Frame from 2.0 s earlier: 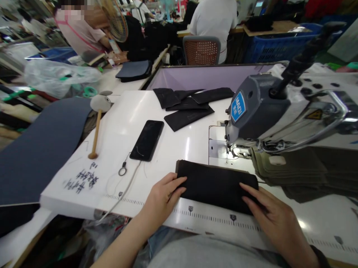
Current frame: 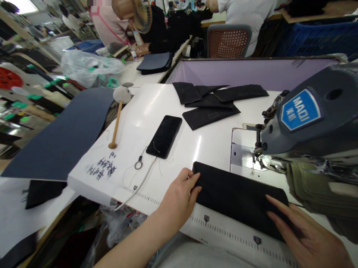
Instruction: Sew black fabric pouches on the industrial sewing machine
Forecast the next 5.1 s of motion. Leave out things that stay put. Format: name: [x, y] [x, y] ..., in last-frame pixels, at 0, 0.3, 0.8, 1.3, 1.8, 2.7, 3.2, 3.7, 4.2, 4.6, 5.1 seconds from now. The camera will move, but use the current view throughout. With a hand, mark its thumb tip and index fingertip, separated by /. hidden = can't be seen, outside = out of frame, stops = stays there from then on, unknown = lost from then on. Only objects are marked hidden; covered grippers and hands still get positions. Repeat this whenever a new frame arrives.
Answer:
black fabric pouch: [239, 197] [243, 198] [241, 197] [241, 197] [236, 194] [233, 192] [234, 193] [233, 193] [236, 192] [227, 188] [240, 183]
left hand: [196, 186]/[202, 176] [196, 187]/[203, 176] [196, 185]/[202, 175] [196, 183]/[202, 174] [197, 180]/[202, 172] [200, 180]/[201, 171] [205, 179]/[201, 173] [227, 192]/[227, 182] [241, 202]/[235, 176] [213, 189]/[204, 160] [226, 174]/[227, 163]
right hand: [274, 219]/[268, 199] [279, 226]/[270, 204] [276, 221]/[268, 200] [273, 221]/[267, 200] [277, 212]/[268, 200] [276, 206]/[266, 195] [276, 203]/[265, 195] [269, 200]/[252, 186] [245, 207]/[244, 184] [242, 207]/[244, 182] [251, 206]/[255, 184]

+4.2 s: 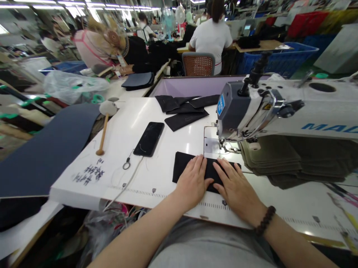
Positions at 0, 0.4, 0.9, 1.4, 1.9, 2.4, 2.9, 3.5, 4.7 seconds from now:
black fabric pouch: [208, 173] [202, 172] [210, 165] [209, 144] [211, 142] [211, 141] [212, 140] [211, 139] [208, 129]
left hand: [212, 180]/[206, 161] [192, 175]/[182, 153] [199, 161]/[200, 152] [217, 157]/[214, 144] [219, 158]/[220, 149] [219, 156]/[220, 147] [219, 154]/[220, 146] [219, 159]/[219, 157] [218, 149]/[218, 148]
right hand: [215, 182]/[213, 166] [213, 184]/[214, 164] [218, 180]/[220, 164] [227, 167]/[221, 162] [227, 167]/[222, 160] [227, 165]/[221, 157] [227, 165]/[221, 157] [227, 166]/[223, 162] [225, 160]/[222, 153]

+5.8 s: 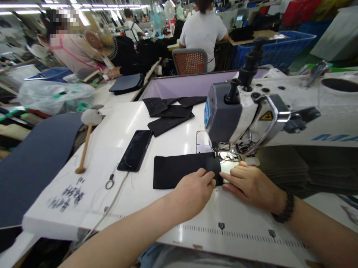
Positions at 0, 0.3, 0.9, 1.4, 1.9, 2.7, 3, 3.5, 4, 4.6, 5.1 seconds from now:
black fabric pouch: [187, 170] [187, 171] [187, 154] [186, 145] [184, 144] [202, 169] [207, 159] [205, 153] [205, 151] [205, 148] [203, 145]
left hand: [210, 190]/[211, 186] [213, 191]/[216, 185] [209, 173]/[213, 166] [210, 159]/[211, 157] [189, 154]/[197, 144] [206, 186]/[210, 175] [213, 173]/[214, 165] [212, 166]/[214, 160] [211, 164]/[214, 159] [211, 162]/[214, 158] [214, 171]/[215, 169]
right hand: [225, 185]/[221, 179] [224, 189]/[224, 186] [221, 177]/[219, 168] [221, 177]/[219, 165] [223, 175]/[220, 166] [223, 184]/[219, 176] [224, 181]/[220, 174] [222, 174]/[219, 167] [222, 171]/[218, 165] [221, 169]/[218, 163] [222, 176]/[220, 174]

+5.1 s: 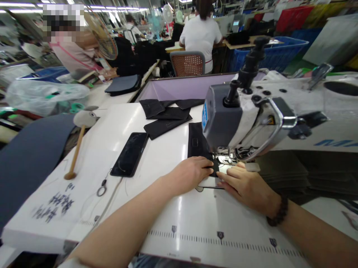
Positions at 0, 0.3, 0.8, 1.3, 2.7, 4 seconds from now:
black fabric pouch: [200, 148] [199, 142] [198, 137] [193, 136] [183, 156] [179, 144]
left hand: [212, 175]/[213, 174] [212, 169]/[212, 168] [210, 161]/[213, 161] [210, 165]/[209, 161] [207, 174]/[210, 170] [195, 156]/[197, 153]
right hand: [221, 181]/[218, 178] [219, 176]/[216, 169] [218, 175]/[216, 167] [218, 175]/[216, 166] [219, 180]/[216, 169] [219, 183]/[215, 170]

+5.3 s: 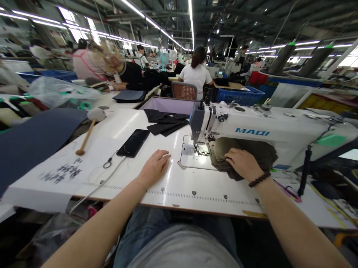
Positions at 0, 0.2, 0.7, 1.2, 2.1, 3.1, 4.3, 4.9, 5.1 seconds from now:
olive fabric piece with black backing: [238, 151] [238, 151] [237, 148] [236, 150] [238, 151] [240, 156] [187, 188] [179, 178] [182, 180]
left hand: [166, 161]/[172, 157] [167, 161]/[172, 158] [167, 160]/[172, 157] [169, 160]/[172, 155] [170, 160]/[171, 155] [166, 161]/[172, 157] [156, 177]/[167, 173] [156, 180]/[162, 182] [157, 174]/[162, 176]
right hand: [228, 158]/[227, 160] [227, 157]/[226, 159] [229, 155]/[227, 159] [237, 150]/[231, 151] [240, 159]/[235, 162] [237, 172]/[232, 173] [181, 219]/[177, 216] [213, 206]/[200, 188] [208, 196]/[205, 181]

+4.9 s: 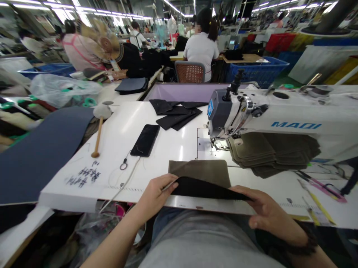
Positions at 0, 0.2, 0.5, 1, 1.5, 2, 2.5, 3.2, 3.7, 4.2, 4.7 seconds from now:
olive fabric piece with black backing: [202, 182] [204, 183] [203, 177] [199, 177] [200, 177] [201, 178] [197, 177] stops
left hand: [176, 184]/[182, 185] [176, 178]/[181, 178] [176, 168]/[176, 179] [171, 179]/[176, 170] [172, 179]/[175, 170] [172, 179]/[175, 169] [172, 175]/[175, 169] stops
right hand: [251, 223]/[227, 195] [237, 202]/[229, 182] [227, 184]/[226, 170] [222, 182]/[218, 176] [220, 181]/[218, 176] [220, 186]/[220, 177] [219, 178]/[217, 176] [220, 177]/[217, 173] [220, 176]/[217, 174] [221, 177]/[217, 175] [223, 180]/[217, 177]

